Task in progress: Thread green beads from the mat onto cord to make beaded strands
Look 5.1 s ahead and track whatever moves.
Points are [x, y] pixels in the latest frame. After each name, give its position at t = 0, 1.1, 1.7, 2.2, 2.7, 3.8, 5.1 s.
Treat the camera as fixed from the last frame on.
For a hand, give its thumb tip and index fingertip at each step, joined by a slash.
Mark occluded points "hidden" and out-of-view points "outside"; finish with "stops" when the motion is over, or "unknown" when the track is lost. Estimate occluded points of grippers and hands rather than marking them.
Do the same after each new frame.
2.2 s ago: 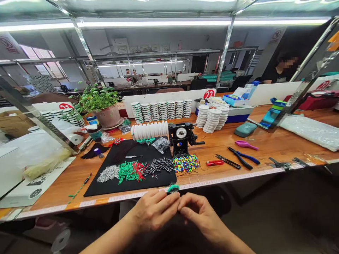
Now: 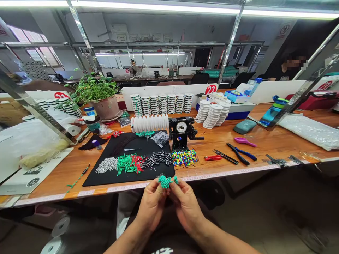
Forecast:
bundle of green beads: [167, 181] [152, 188] [157, 193] [163, 196] [161, 196] [152, 208] [147, 193]
left hand: [168, 185]/[167, 182] [161, 190]/[162, 197] [172, 197]/[169, 204] [173, 198]/[170, 210] [172, 199]/[169, 217] [170, 204]/[168, 211] [164, 197]/[159, 195]
right hand: [170, 184]/[169, 184] [165, 206]/[162, 196] [170, 206]/[166, 202] [176, 195]/[176, 201] [177, 198]/[172, 200] [172, 202]/[168, 201] [166, 199]/[165, 198]

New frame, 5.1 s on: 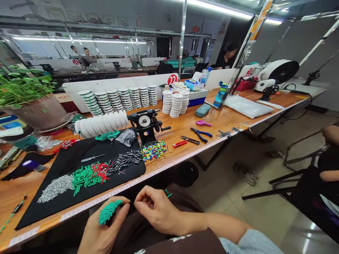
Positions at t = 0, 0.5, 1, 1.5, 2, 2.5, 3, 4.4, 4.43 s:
bundle of green beads: [110, 211] [109, 215] [118, 219] [121, 220] [122, 220] [123, 217] [115, 219] [126, 212] [126, 212]
left hand: [131, 207]/[127, 206] [125, 208]/[124, 212] [130, 210]/[134, 219] [134, 218]/[134, 231] [135, 219]/[134, 231] [136, 210]/[135, 220] [137, 211]/[136, 218] [138, 208]/[139, 219] [138, 208]/[139, 219]
right hand: [135, 207]/[134, 206] [135, 204]/[134, 209] [143, 194]/[146, 199] [139, 208]/[138, 212] [138, 214]/[133, 220] [136, 207]/[141, 211] [140, 213]/[133, 216] [144, 200]/[147, 205] [143, 201]/[146, 206]

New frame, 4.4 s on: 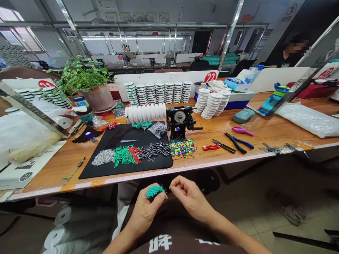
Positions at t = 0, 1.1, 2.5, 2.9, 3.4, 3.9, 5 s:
bundle of green beads: [155, 190] [158, 191] [146, 194] [150, 185] [160, 164] [162, 157] [141, 193]
left hand: [165, 191]/[165, 201] [170, 191]/[166, 200] [164, 194]/[162, 201] [164, 187]/[164, 192] [165, 161]/[167, 161] [161, 158]/[163, 156] [162, 190]/[160, 191]
right hand: [171, 187]/[172, 192] [172, 189]/[172, 194] [168, 197]/[166, 200] [171, 197]/[167, 189] [186, 175]/[183, 177] [186, 176]/[188, 183] [171, 184]/[175, 191]

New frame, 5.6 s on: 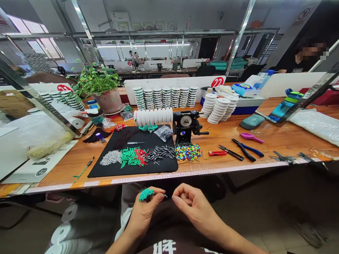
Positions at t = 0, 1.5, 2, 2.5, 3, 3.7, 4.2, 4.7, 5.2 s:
bundle of green beads: [146, 194] [148, 196] [150, 194] [149, 194] [149, 195] [152, 199] [152, 208] [146, 204] [156, 192]
small black tube bead: [165, 196] [167, 198] [166, 196] [169, 197] [168, 197] [169, 203] [167, 205] [168, 202] [171, 200]
left hand: [163, 193]/[163, 194] [165, 196]/[165, 198] [166, 193]/[166, 200] [166, 193]/[165, 200] [166, 194]/[165, 201] [169, 200]/[167, 204] [168, 206]/[168, 207] [160, 196]/[163, 201] [166, 194]/[166, 193]
right hand: [172, 196]/[174, 202] [173, 203]/[174, 208] [170, 200]/[164, 199] [172, 203]/[171, 196] [175, 201]/[172, 208] [170, 206]/[174, 214] [166, 207]/[165, 216] [166, 209]/[166, 205] [173, 192]/[176, 199]

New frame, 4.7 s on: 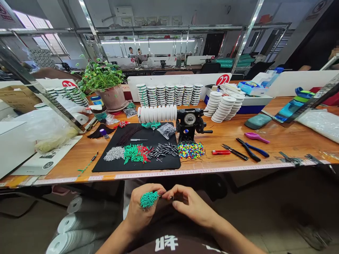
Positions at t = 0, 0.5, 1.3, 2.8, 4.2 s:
bundle of green beads: [149, 200] [158, 188] [159, 192] [161, 191] [135, 177]
left hand: [162, 192]/[166, 197] [168, 190]/[169, 190] [169, 196]/[162, 203] [171, 196]/[171, 199] [153, 177]/[150, 183]
right hand: [168, 204]/[168, 201] [176, 189]/[178, 196] [175, 191]/[172, 195] [176, 195]/[176, 202] [180, 198]/[170, 202]

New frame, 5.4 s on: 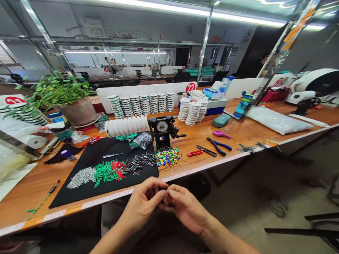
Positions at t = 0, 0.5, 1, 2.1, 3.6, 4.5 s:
black thread snips: [207, 150] [204, 149] [190, 171] [203, 148] [203, 152] [203, 152]
left hand: [166, 188]/[166, 190] [161, 197]/[163, 205] [155, 201]/[157, 210] [154, 198]/[157, 201] [78, 150]/[79, 159] [162, 220]/[156, 229]
right hand: [169, 194]/[168, 197] [205, 151]/[202, 149] [194, 170]/[188, 174] [200, 150]/[199, 146] [155, 207]/[156, 215] [156, 199]/[153, 200]

